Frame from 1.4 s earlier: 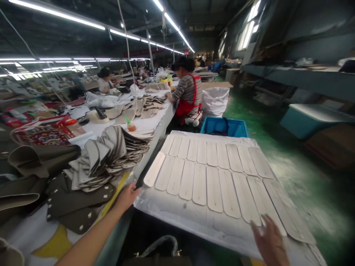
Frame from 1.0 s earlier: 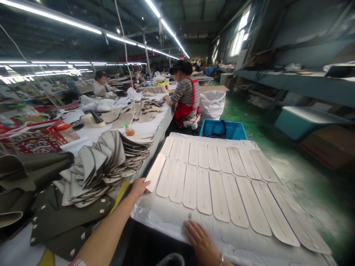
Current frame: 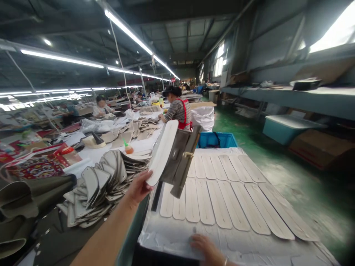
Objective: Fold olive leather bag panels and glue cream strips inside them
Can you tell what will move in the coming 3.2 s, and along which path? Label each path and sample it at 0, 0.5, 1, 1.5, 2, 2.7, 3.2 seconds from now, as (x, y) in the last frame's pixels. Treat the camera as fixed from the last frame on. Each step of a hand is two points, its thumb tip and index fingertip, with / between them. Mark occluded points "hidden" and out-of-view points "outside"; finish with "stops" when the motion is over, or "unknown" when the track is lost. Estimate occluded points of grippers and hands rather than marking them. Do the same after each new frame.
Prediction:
cream strip with attached olive divider: (163, 152) (148, 219) outside outside outside outside outside
left hand: (153, 173)/(153, 176) (103, 243)/(103, 250) unknown
right hand: (201, 250)/(192, 236) (188, 257)/(188, 195) outside outside outside outside outside

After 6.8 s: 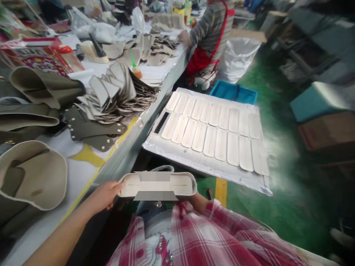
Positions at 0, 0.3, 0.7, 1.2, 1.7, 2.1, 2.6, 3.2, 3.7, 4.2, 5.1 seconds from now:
left hand: (126, 184)/(119, 195) (126, 184)/(119, 194) (127, 179)/(119, 190) (123, 181)/(118, 193) (124, 182)/(118, 193) (125, 182)/(118, 193) (120, 178)/(121, 190) (127, 180)/(119, 189) (140, 186)/(137, 188) (180, 207)/(185, 196) (176, 214)/(179, 184)

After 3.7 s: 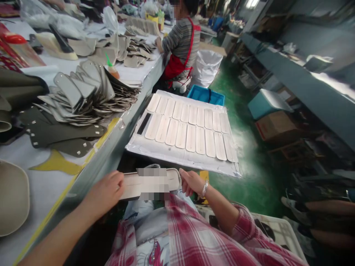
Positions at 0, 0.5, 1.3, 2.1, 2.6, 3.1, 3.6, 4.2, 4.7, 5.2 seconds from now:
cream strip with attached olive divider: (149, 183) (142, 185) (142, 182) (144, 183) (150, 186) (147, 185) (143, 186) (139, 186) (145, 183) (143, 188)
olive leather bag with handle: (149, 188) (142, 187) (142, 183) (144, 183) (150, 189) (147, 187) (143, 183) (139, 183) (145, 179) (143, 185)
left hand: (127, 184)/(124, 188) (168, 197)/(172, 187) (165, 201)/(166, 175) (116, 180)/(118, 175) (161, 174)/(167, 174) (158, 181)/(165, 173) (125, 179)/(139, 174) (104, 185)/(120, 178) (108, 186)/(122, 178) (152, 199)/(153, 190)
right hand: (179, 169)/(182, 187) (177, 177)/(181, 187) (172, 177)/(180, 181) (172, 177)/(178, 175) (171, 171)/(169, 173) (165, 171)/(166, 175) (157, 174)/(149, 172) (121, 178)/(117, 175) (146, 172)/(139, 170) (171, 196)/(170, 192)

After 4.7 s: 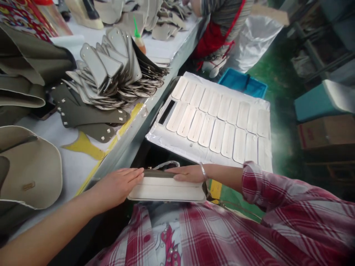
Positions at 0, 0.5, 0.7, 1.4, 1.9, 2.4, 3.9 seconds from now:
cream strip with attached olive divider: (168, 189) (167, 200) (167, 202) (168, 199) (166, 198) (165, 196) (160, 183)
olive leather bag with handle: (168, 183) (167, 196) (167, 198) (168, 196) (166, 195) (165, 193) (161, 179)
left hand: (130, 184)/(144, 178) (175, 210)/(176, 200) (175, 210)/(177, 202) (181, 205)/(181, 206) (183, 210)/(184, 205) (181, 203)/(181, 204) (156, 193)/(155, 192)
right hand: (170, 177)/(160, 171) (198, 214)/(196, 208) (197, 209)/(196, 209) (198, 206)/(197, 209) (197, 204)/(196, 207) (196, 204)/(198, 202) (163, 188)/(160, 200)

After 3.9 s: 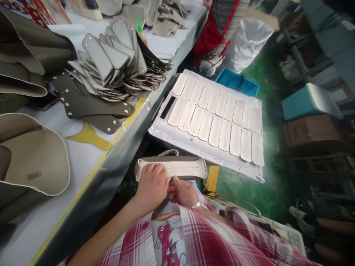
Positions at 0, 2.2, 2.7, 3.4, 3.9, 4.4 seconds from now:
cream strip with attached olive divider: (171, 168) (182, 180) (182, 180) (182, 180) (180, 174) (179, 174)
olive leather bag with handle: (171, 166) (182, 181) (182, 181) (182, 179) (180, 173) (179, 172)
left hand: (167, 178)/(166, 178) (117, 155)/(108, 142) unknown
right hand: (173, 174)/(169, 186) (154, 196)/(152, 210) (209, 226)/(205, 236) (210, 174)/(215, 182) (212, 166)/(218, 177) (217, 170)/(217, 176)

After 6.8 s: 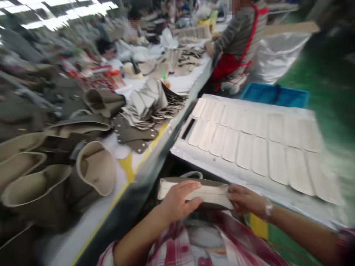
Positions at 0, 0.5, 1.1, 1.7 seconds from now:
cream strip with attached olive divider: (195, 194) (198, 197) (201, 200) (190, 194)
olive leather bag with handle: (195, 194) (198, 199) (201, 204) (191, 189)
yellow plastic scraper: (127, 166) (122, 167) (194, 167) (239, 187)
left hand: (198, 201)/(199, 187) (126, 185)/(128, 176) (180, 210)/(196, 207) (237, 219)/(245, 214)

